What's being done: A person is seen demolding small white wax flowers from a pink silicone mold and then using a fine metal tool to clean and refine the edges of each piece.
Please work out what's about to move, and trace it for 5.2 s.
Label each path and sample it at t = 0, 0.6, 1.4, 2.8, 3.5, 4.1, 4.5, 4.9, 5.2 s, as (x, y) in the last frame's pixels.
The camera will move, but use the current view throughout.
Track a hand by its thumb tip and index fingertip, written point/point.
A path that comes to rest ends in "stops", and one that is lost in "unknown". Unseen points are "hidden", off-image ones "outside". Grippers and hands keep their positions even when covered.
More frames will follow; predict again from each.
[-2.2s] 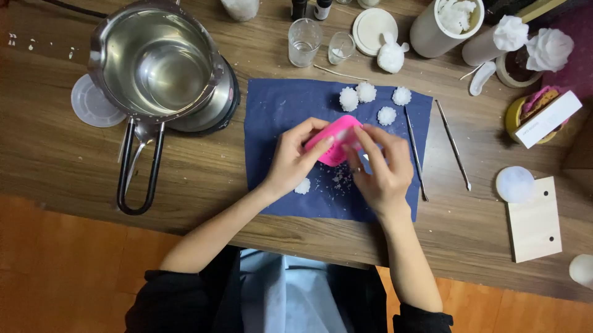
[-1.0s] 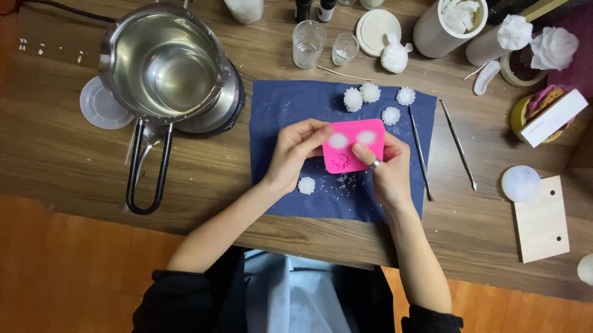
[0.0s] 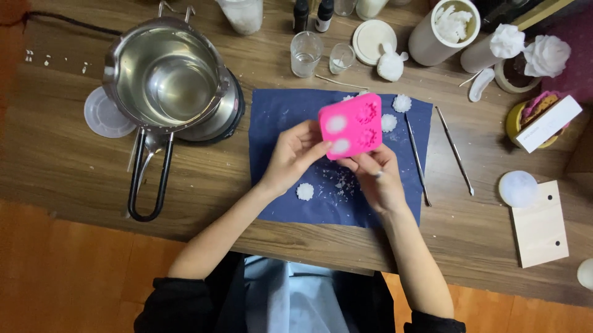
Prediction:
pink silicone mold: (351, 125) (350, 137) (373, 138) (340, 119) (341, 127) (336, 126) (337, 128) (339, 127) (341, 125)
white wax flower: (340, 145) (341, 156) (356, 155) (338, 141) (345, 145) (343, 148) (346, 150) stops
white wax flower: (335, 123) (331, 131) (364, 127) (321, 130) (329, 142) (321, 142) (325, 144) (327, 140) (329, 137)
left hand: (336, 141)/(339, 131) (334, 136)/(341, 130) (346, 164)/(348, 154) (335, 149)/(328, 125) (336, 150)/(336, 136) (336, 151)/(333, 127) (339, 154)/(338, 128) (338, 153)/(337, 136) (341, 148)/(340, 133)
right hand: (355, 152)/(351, 142) (358, 155)/(360, 158) (376, 143)/(371, 149) (336, 150)/(349, 135) (341, 148)/(350, 131) (339, 151)/(352, 133) (337, 156)/(353, 135) (336, 158)/(355, 135) (335, 159)/(358, 136)

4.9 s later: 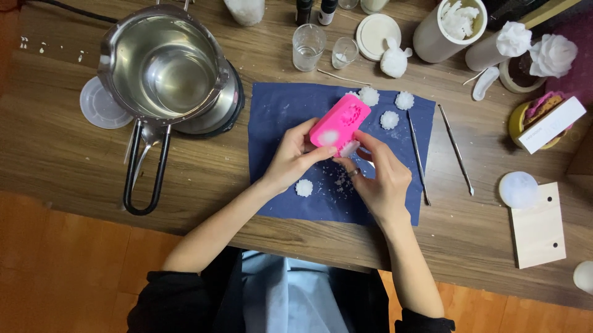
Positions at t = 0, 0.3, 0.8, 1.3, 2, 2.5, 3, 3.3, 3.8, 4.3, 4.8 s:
pink silicone mold: (340, 124) (342, 122) (344, 122) (344, 122) (337, 111) (326, 109) (319, 113) (318, 122) (338, 138) (337, 155) (333, 160)
white wax flower: (349, 148) (351, 150) (352, 150) (354, 149) (353, 155) (393, 156) (430, 102) (424, 105) (421, 111) stops
white wax flower: (328, 137) (330, 134) (333, 134) (333, 134) (315, 114) (306, 112) (301, 105) (302, 110) (325, 131) (333, 146) (333, 148)
left hand: (339, 150)/(338, 133) (341, 146)/(341, 129) (339, 147)/(338, 133) (340, 147)/(338, 133) (324, 127)/(323, 115) (314, 124)/(314, 110) (305, 121)/(307, 100) (306, 113)/(310, 99) (316, 122)/(328, 119) (334, 132)/(335, 144) (328, 129)/(327, 149)
right hand: (336, 155)/(357, 133) (336, 156)/(359, 133) (337, 156)/(356, 143) (337, 154)/(358, 135) (358, 157)/(360, 161) (402, 157)/(416, 165) (440, 111)/(439, 107) (433, 118)/(431, 110) (340, 150)/(344, 134) (341, 146)/(340, 142) (353, 145)/(347, 148)

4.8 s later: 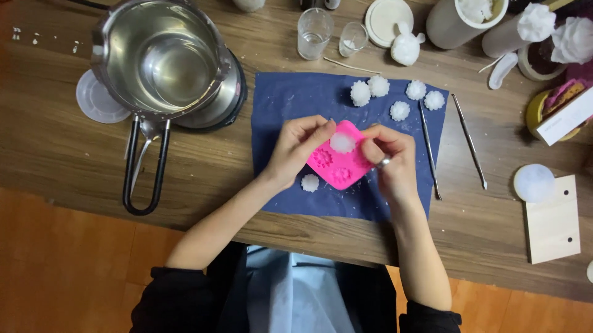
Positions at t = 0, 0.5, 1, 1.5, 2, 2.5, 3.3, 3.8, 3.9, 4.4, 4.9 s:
pink silicone mold: (341, 155) (356, 144) (365, 152) (367, 134) (363, 140) (357, 120) (355, 127) (357, 117) (356, 118) (348, 129) (342, 131)
white wax flower: (342, 142) (342, 142) (347, 152) (354, 131) (351, 136) (343, 130) (348, 137) (349, 139) (348, 139) (349, 142) (350, 145)
left hand: (337, 123)/(335, 144) (341, 134)/(342, 136) (337, 132)/(342, 149) (354, 143)/(355, 123) (345, 137)/(355, 127) (343, 129)/(349, 115) (340, 129)/(350, 125) (336, 123)/(351, 123) (338, 124)/(353, 124) (334, 127)/(334, 108) (334, 129)/(326, 117)
right hand: (362, 140)/(356, 142) (345, 153)/(354, 150) (357, 160)/(366, 158) (363, 134)/(373, 130) (366, 127)/(405, 105) (348, 134)/(359, 115) (342, 141)/(359, 117) (343, 141)/(359, 117) (343, 142)/(359, 119) (337, 147)/(359, 121) (334, 150)/(357, 123)

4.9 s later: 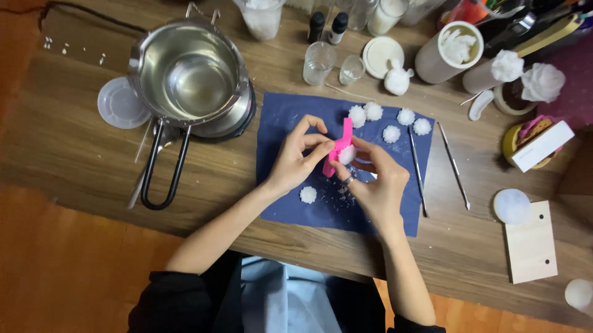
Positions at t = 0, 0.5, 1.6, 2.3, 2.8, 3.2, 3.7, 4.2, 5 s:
pink silicone mold: (339, 146) (344, 142) (343, 151) (339, 148) (325, 138) (308, 139) (298, 148) (302, 146) (302, 144)
white wax flower: (347, 154) (369, 146) (402, 144) (449, 111) (438, 101) (435, 104) (431, 107) stops
steel melting pot with black handle: (189, 72) (189, 72) (189, 72) (189, 72) (189, 72) (189, 72) (189, 72) (186, 71) (365, 117)
left hand: (332, 144)/(325, 133) (318, 125)/(312, 121) (322, 129)/(314, 126) (313, 126)/(305, 126) (299, 116)/(294, 120) (288, 105)/(292, 109) (292, 113)/(296, 116) (301, 120)/(292, 121) (289, 108)/(287, 113)
right hand: (331, 162)/(353, 139) (357, 154)/(366, 133) (395, 141)/(391, 129) (439, 120)/(439, 107) (423, 95)/(434, 96) (433, 98)/(439, 96) (340, 150)/(332, 157) (168, 136)/(144, 132) (360, 202)/(350, 184)

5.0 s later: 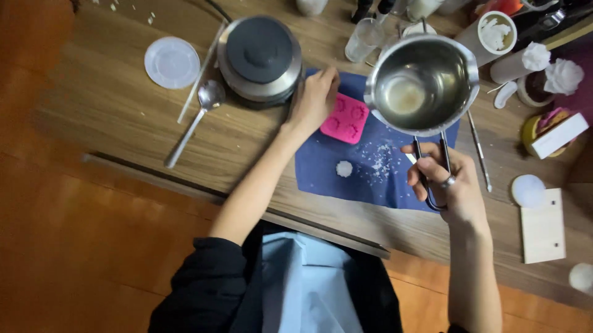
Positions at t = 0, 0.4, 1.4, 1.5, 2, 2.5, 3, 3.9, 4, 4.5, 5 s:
steel melting pot with black handle: (422, 85) (407, 96) (408, 85) (407, 85) (405, 84) (402, 84) (401, 84) (398, 83) (398, 84) (394, 86) (392, 82)
left hand: (336, 80)/(333, 86) (346, 80)/(345, 65) (327, 73)/(335, 64) stops
right hand: (419, 162)/(405, 147) (402, 167)/(398, 154) (407, 148)/(405, 142) (407, 147)/(405, 142) (409, 147)/(407, 142) (407, 144)/(407, 144) (406, 143)/(407, 141) (406, 144)/(407, 139) (407, 145)/(407, 139) (404, 146)/(403, 140) (403, 142)/(402, 136)

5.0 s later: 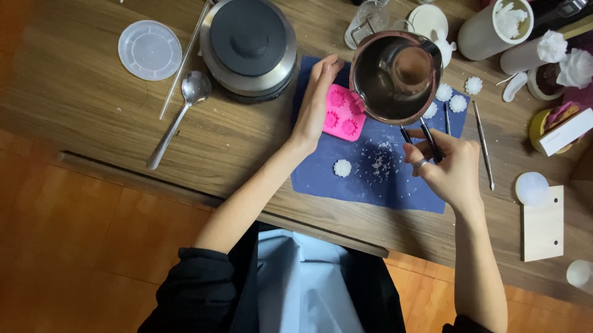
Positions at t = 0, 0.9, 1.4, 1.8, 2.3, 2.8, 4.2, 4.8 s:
steel melting pot with black handle: (397, 77) (456, 70) (518, 78) (518, 82) (499, 81) (495, 81) (408, 106) (404, 102)
left hand: (326, 68)/(336, 55) (340, 103)/(358, 85) (348, 124)/(357, 89) (349, 120)/(358, 89) (351, 119)/(360, 87) (364, 128)/(363, 91) (339, 139)/(343, 84) (337, 136)/(337, 80)
right hand: (407, 145)/(406, 139) (448, 143)/(444, 135) (498, 153)/(490, 142) (497, 152)/(489, 142) (481, 152)/(471, 140) (478, 151)/(469, 140) (405, 175)/(403, 165) (402, 168)/(403, 163)

